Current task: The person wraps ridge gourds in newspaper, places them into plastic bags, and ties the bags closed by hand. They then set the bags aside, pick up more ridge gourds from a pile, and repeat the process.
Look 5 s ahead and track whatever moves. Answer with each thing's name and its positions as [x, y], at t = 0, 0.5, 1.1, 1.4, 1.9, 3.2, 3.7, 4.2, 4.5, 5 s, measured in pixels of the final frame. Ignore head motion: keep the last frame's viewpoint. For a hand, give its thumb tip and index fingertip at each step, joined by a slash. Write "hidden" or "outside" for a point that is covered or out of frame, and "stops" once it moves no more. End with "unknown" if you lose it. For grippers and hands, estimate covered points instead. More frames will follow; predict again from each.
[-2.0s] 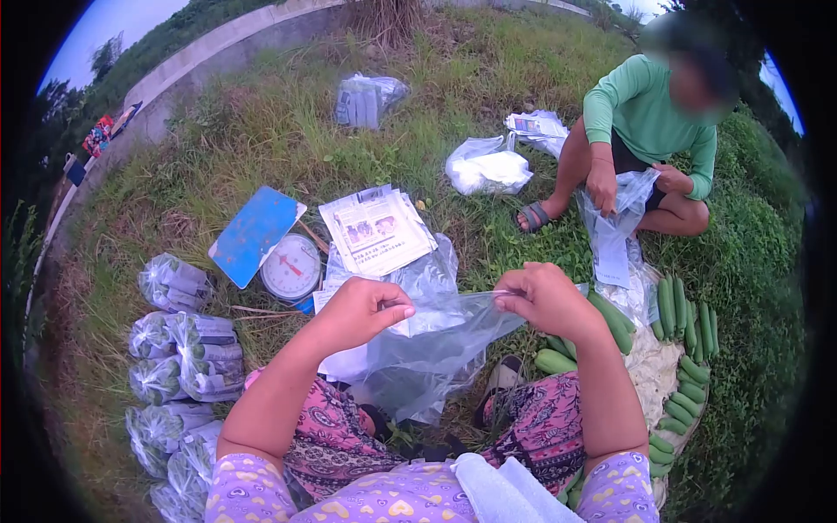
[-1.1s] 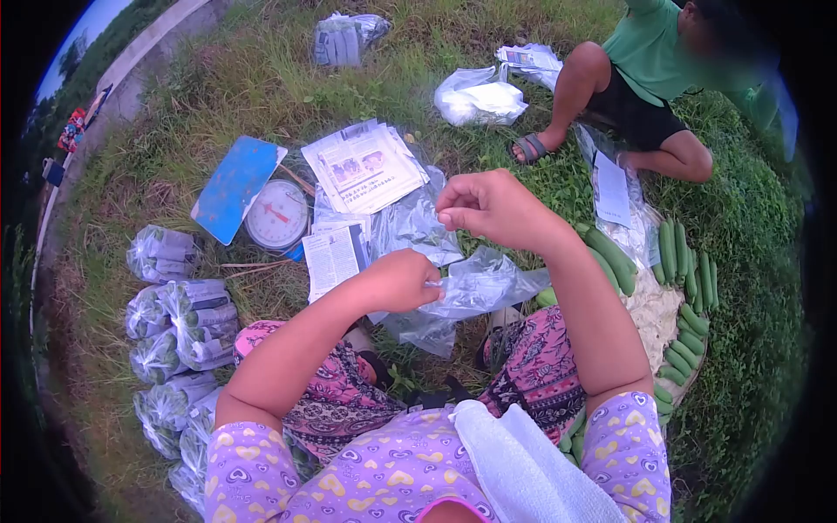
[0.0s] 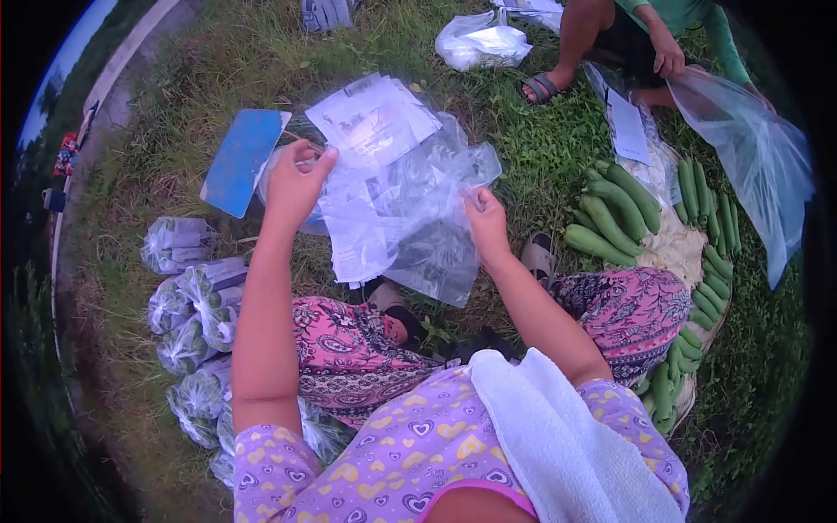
clear plastic bag: [399, 203] [419, 227] [435, 235] [511, 228] [528, 181] [501, 205] [499, 189] [519, 176] [584, 79] [498, 152]
left hand: [334, 161]/[308, 154] [373, 167]/[379, 170] [356, 155]/[359, 155] [458, 285]/[463, 278] [419, 213]/[412, 203] [384, 178]/[387, 163] [373, 178]/[389, 160] [421, 156]/[434, 144] [443, 113]/[447, 78] [431, 168]/[430, 153]
right hand: [455, 203]/[456, 195] [479, 242]/[488, 235] [497, 280]/[495, 258] [606, 202]/[604, 196] [659, 188]/[650, 178] [643, 254]/[636, 225] [643, 241]/[627, 232] [645, 189]/[635, 175] [714, 160]/[707, 150] [598, 164]/[586, 156]

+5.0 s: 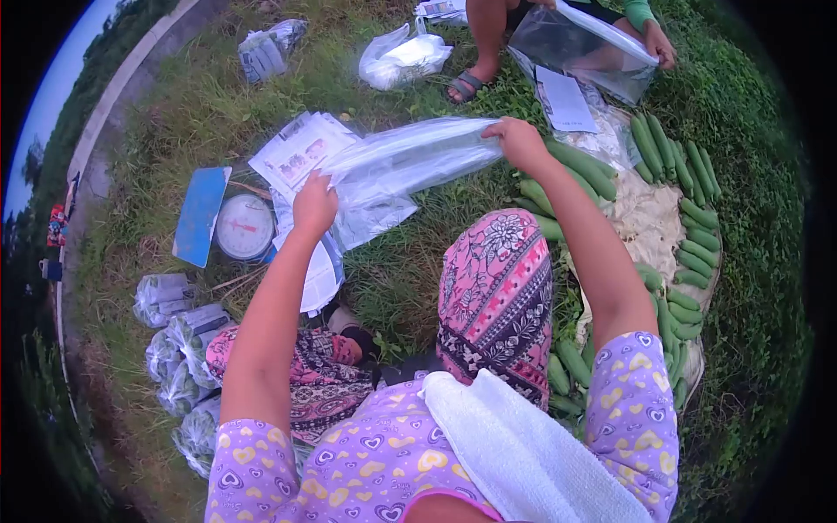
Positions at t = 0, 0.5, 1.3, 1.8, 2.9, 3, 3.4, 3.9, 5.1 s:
clear plastic bag: [408, 160] [457, 193] [490, 190] stops
short straight green gourd: hidden [584, 363] [584, 363] [570, 357] [582, 307] [573, 305] [554, 310] [541, 311] [541, 311]
long curved green gourd: [656, 370] [656, 370] [656, 370] [656, 370] [656, 370] [656, 370] [656, 370] [656, 362] [585, 280]
left hand: [332, 192]/[331, 178] [354, 244]/[346, 236] [364, 206]/[362, 203] [369, 222]/[368, 212] [379, 240]/[373, 232] [373, 239]/[368, 232] [376, 248]/[376, 239] [376, 237]/[376, 229] [307, 223]/[308, 213]
right hand: [502, 141]/[487, 137] [504, 257]/[501, 249] [641, 364]/[642, 359] [573, 371]/[580, 356] [577, 320]/[589, 313] [568, 318]/[582, 309] [564, 318]/[576, 307] [652, 378]/[668, 364] [585, 288]/[591, 288]

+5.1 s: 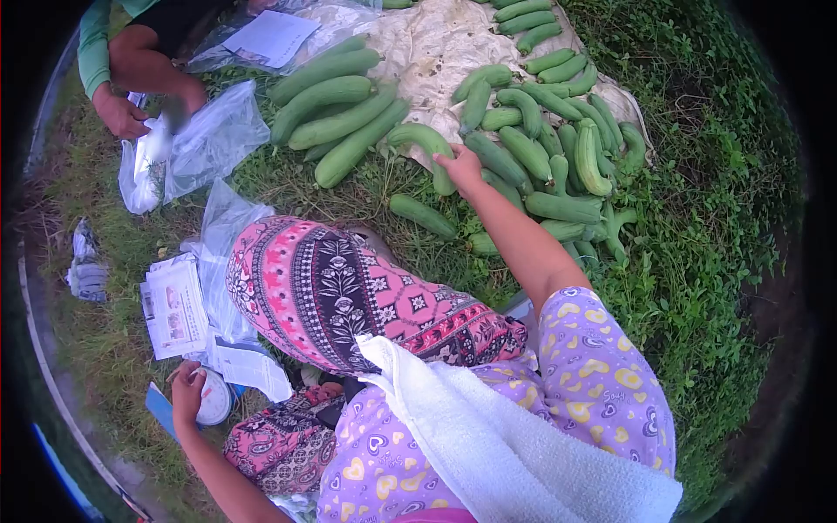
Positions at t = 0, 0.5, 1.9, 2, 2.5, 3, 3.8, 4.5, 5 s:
hooked dark green gourd: [526, 106] [519, 101] [445, 143] stops
small tapered green gourd: [475, 106] [475, 106] [475, 105] [476, 102] [455, 85] [387, 169] [400, 172] stops
pale ridged curved gourd: [588, 160] [588, 160] [588, 160] [588, 160] [588, 160] [588, 160] [582, 136] [398, 161] [400, 182]
left hand: [203, 374]/[198, 364] [210, 379]/[205, 371] [225, 407]/[221, 400] [226, 407]/[222, 401] [221, 400]/[217, 393] [217, 391]/[213, 383] [213, 388]/[207, 377] [221, 399]/[218, 391] [214, 388]/[208, 375]
right hand: [437, 155]/[444, 147] [522, 118]/[542, 105] [467, 104]/[495, 100] [464, 107]/[493, 103] [448, 109]/[469, 87] [394, 186]/[394, 162] [570, 153]/[592, 145] [397, 175]/[391, 167] [557, 214]/[563, 191]

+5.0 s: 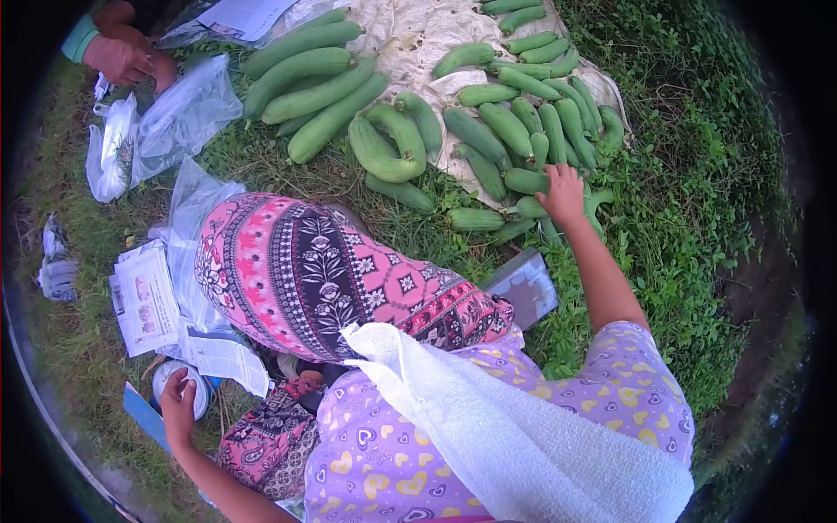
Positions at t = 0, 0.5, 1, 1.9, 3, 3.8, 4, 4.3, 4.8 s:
thick straight green gourd: [536, 183] [514, 172] [392, 199] [404, 218] [363, 153] [293, 202] [290, 205] [295, 216] [291, 222]
left hand: [190, 384]/[183, 370] [190, 387]/[184, 374] [200, 403]/[193, 392] [205, 410]/[197, 400] [192, 418]/[184, 407] [183, 425]/[170, 409] [181, 422]/[170, 407] [180, 414]/[170, 398] [172, 410]/[160, 392]
right hand: [538, 190]/[544, 168] [531, 167]/[514, 190] [415, 219]/[413, 196] [427, 243]/[428, 219] [377, 183]/[389, 152] [344, 206]/[341, 181] [343, 209]/[338, 185] [343, 210]/[337, 189] [338, 216]/[329, 197]

